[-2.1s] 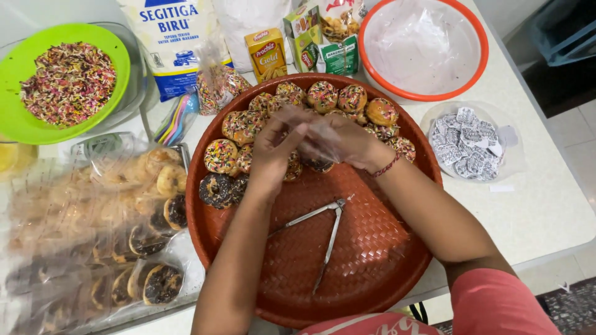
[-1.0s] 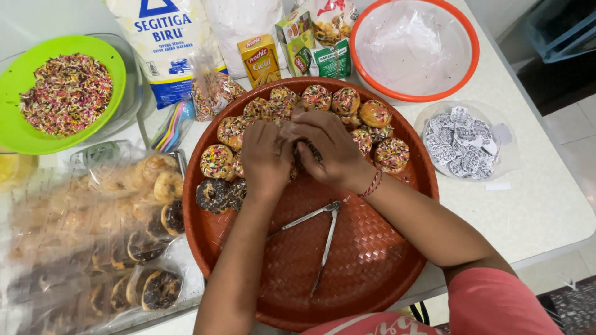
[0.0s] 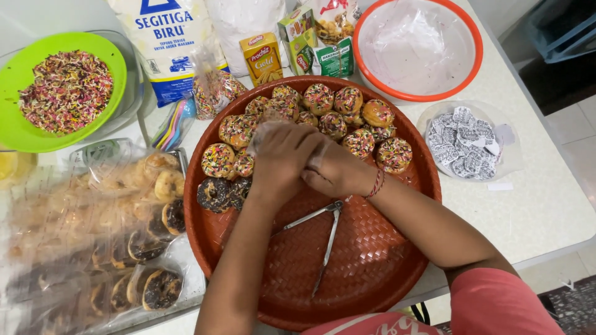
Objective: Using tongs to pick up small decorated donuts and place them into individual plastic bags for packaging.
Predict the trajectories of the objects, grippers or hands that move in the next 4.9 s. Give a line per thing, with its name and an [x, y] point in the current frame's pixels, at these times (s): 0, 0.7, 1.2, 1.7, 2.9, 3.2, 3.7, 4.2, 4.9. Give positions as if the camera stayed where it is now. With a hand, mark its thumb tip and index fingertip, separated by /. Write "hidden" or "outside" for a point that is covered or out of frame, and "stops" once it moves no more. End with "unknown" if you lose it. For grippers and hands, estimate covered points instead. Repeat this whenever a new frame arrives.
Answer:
metal tongs: [321, 223] [321, 223] [321, 223] [321, 223] [310, 239] [311, 227] [298, 190] [300, 188] [307, 147]
clear plastic bag: [284, 141] [283, 147] [253, 134] [285, 138] [223, 132] [211, 131] [201, 128] [201, 127] [232, 133]
dark chocolate donut: [240, 192] [240, 192] [240, 192] [240, 192] [240, 192] [240, 192] [240, 192] [239, 192] [257, 134]
left hand: [307, 159]/[322, 136] [275, 121]/[269, 113] [245, 119]/[246, 109] [278, 121]/[285, 103] [185, 124]/[202, 112] [171, 125]/[188, 114] [157, 128]/[177, 115] [155, 130]/[176, 116] [186, 120]/[203, 106]
right hand: [297, 174]/[302, 169] [283, 185]/[265, 153] [276, 174]/[269, 148] [288, 167]/[276, 142] [334, 257]/[297, 217] [333, 233]/[312, 213] [317, 209]/[314, 180] [319, 202]/[309, 176] [322, 170]/[331, 138]

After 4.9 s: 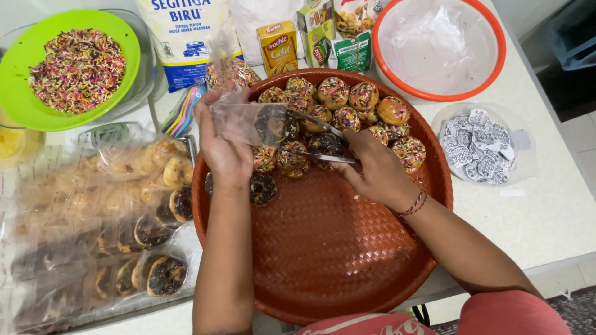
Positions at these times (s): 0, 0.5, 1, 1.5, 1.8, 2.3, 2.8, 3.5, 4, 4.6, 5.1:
metal tongs: [319, 140] [319, 139] [319, 136] [321, 136] [327, 137] [326, 157] [308, 231] [310, 229] [315, 226] [324, 221] [324, 221]
clear plastic bag: [244, 123] [269, 109] [261, 105] [274, 108] [284, 111] [214, 102] [137, 272] [171, 267] [182, 267] [159, 271] [159, 271]
dark chocolate donut: [276, 125] [282, 118] [268, 111] [271, 109] [274, 105] [197, 98] [156, 270] [173, 267] [185, 266] [174, 269] [174, 269]
left hand: [198, 106]/[215, 93] [233, 99]/[224, 74] [256, 105]/[226, 80] [275, 111]/[252, 86] [283, 112]/[261, 91] [216, 114]/[196, 94] [144, 291]/[138, 257] [172, 260]/[166, 238] [183, 258]/[156, 229] [291, 147]/[277, 136] [277, 141]/[265, 121]
right hand: [333, 165]/[344, 133] [334, 162]/[343, 132] [335, 161]/[343, 133] [334, 158]/[342, 133] [335, 157]/[344, 131] [336, 173]/[332, 146] [324, 239]/[311, 215] [327, 240]/[311, 213] [313, 221]/[316, 201] [397, 76]/[416, 66] [428, 36]/[415, 52]

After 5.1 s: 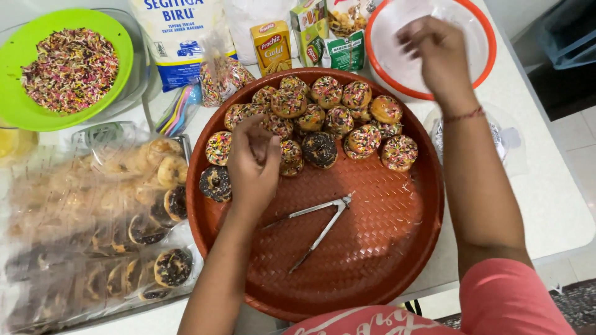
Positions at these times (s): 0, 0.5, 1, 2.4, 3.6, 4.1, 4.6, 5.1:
metal tongs: [322, 218] [322, 218] [322, 218] [322, 218] [322, 218] [311, 203] [304, 190] [306, 175]
clear plastic bag: [410, 51] [299, 126] [300, 121] [321, 125] [197, 120] stops
dark chocolate donut: [256, 186] [256, 186] [256, 186] [256, 186] [256, 186] [256, 186] [256, 186] [251, 167]
left hand: [274, 139]/[263, 119] [271, 107]/[288, 111] [289, 121]/[285, 124] [291, 127]/[237, 93] [157, 118]/[165, 118] [148, 121]/[159, 119] [150, 120]/[160, 119] [152, 119]/[163, 116]
right hand: [423, 34]/[411, 50] [331, 102]/[312, 109] [306, 137]/[312, 120] [288, 143]/[282, 106] [340, 226]/[323, 193] [324, 220]/[321, 195] [313, 209]/[317, 180] [319, 198]/[321, 167]

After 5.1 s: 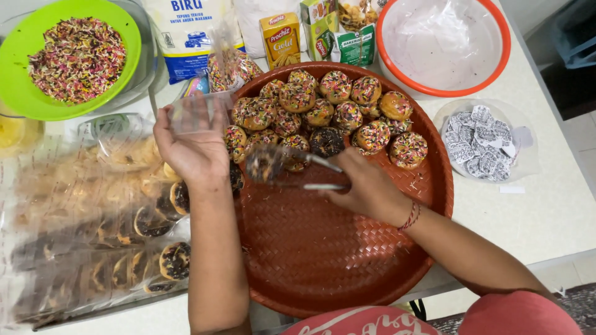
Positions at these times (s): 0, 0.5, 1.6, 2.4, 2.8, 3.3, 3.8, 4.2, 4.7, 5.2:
metal tongs: [315, 173] [324, 143] [327, 149] [322, 144] [323, 144] [329, 146] [306, 209] [306, 213] stops
clear plastic bag: [200, 114] [241, 117] [270, 122] [265, 117] [281, 116] [294, 118] [168, 206] [132, 280] [192, 264] [192, 269]
dark chocolate donut: [264, 164] [285, 124] [285, 127] [271, 119] [270, 114] [278, 111] [168, 198] [149, 272] [195, 264] [192, 267]
left hand: [160, 112]/[170, 110] [213, 105]/[207, 103] [252, 116]/[241, 90] [262, 115]/[225, 91] [281, 120]/[250, 84] [292, 126]/[266, 105] [173, 220]/[132, 188] [140, 287]/[144, 252] [199, 256]/[181, 257] [205, 269]/[171, 239]
right hand: [325, 196]/[328, 165] [334, 166]/[346, 137] [331, 169]/[340, 140] [331, 165]/[339, 142] [331, 164]/[340, 141] [332, 163]/[342, 139] [317, 223]/[317, 196] [319, 228]/[312, 198] [320, 232]/[312, 200] [325, 236]/[306, 197]

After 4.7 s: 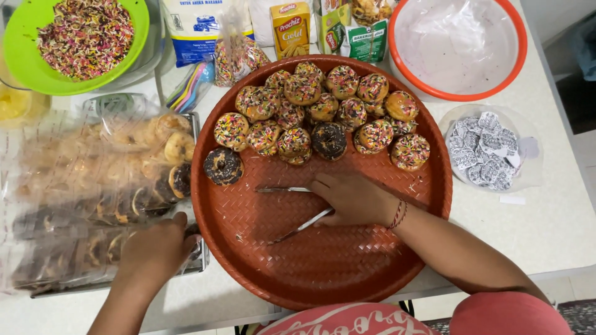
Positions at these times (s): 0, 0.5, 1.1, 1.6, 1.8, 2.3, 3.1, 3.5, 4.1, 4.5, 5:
metal tongs: [305, 206] [308, 206] [322, 203] stops
clear plastic bag: [189, 244] [189, 248] [188, 258] stops
clear plastic bag: hidden hidden hidden hidden hidden [437, 64] [309, 151] [296, 147] [312, 164] [306, 179] [307, 165]
left hand: [196, 236]/[179, 236] [202, 250]/[170, 218] [307, 264]/[291, 248] [295, 212]/[293, 209] [291, 210]/[293, 208] [292, 210]/[293, 207] [305, 158]/[309, 153] [294, 159]/[292, 166] [303, 163]/[304, 161] [294, 161]/[296, 165] [290, 161]/[292, 160]
right hand: [318, 223]/[312, 191] [322, 228]/[306, 187] [349, 163]/[348, 145] [429, 79]/[438, 79] [445, 62]/[439, 67] [429, 67]/[443, 81] [323, 146]/[320, 150] [330, 140]/[328, 117] [313, 165]/[311, 154] [318, 158]/[319, 156] [337, 150]/[344, 131]

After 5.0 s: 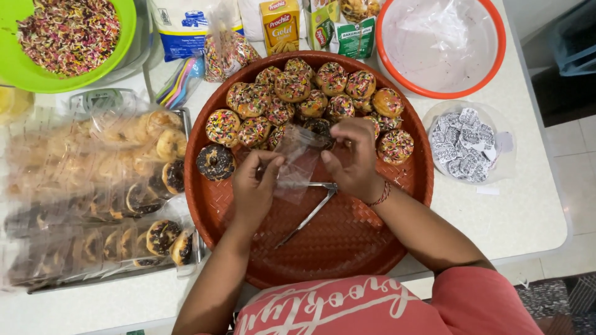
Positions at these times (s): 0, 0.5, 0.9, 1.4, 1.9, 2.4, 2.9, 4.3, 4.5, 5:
metal tongs: [313, 198] [313, 198] [313, 198] [313, 198] [313, 198] [324, 197] [350, 159] [315, 164] [315, 162] [319, 161]
clear plastic bag: [296, 163] [296, 162] [305, 151] [284, 153] [230, 138] [231, 142] [232, 141] [249, 140] [257, 135] [239, 131]
dark chocolate donut: [318, 132] [318, 132] [318, 132] [318, 132] [318, 132] [318, 132] [318, 132] [268, 143] [271, 140] [260, 135]
left hand: [281, 158]/[282, 158] [291, 163]/[290, 161] [283, 167]/[251, 139] [269, 127]/[259, 122] [195, 129]/[194, 122] [196, 132]/[195, 125] [198, 132]/[201, 125] [219, 131]/[206, 109] [226, 130]/[213, 107] [245, 127]/[218, 104]
right hand: [325, 149]/[331, 130] [294, 174]/[292, 160] [299, 161]/[286, 150] [285, 177]/[269, 161] [319, 203]/[308, 182] [337, 215]/[331, 183] [351, 181]/[366, 150] [324, 186]/[325, 148] [324, 183]/[326, 147] [334, 183]/[334, 150]

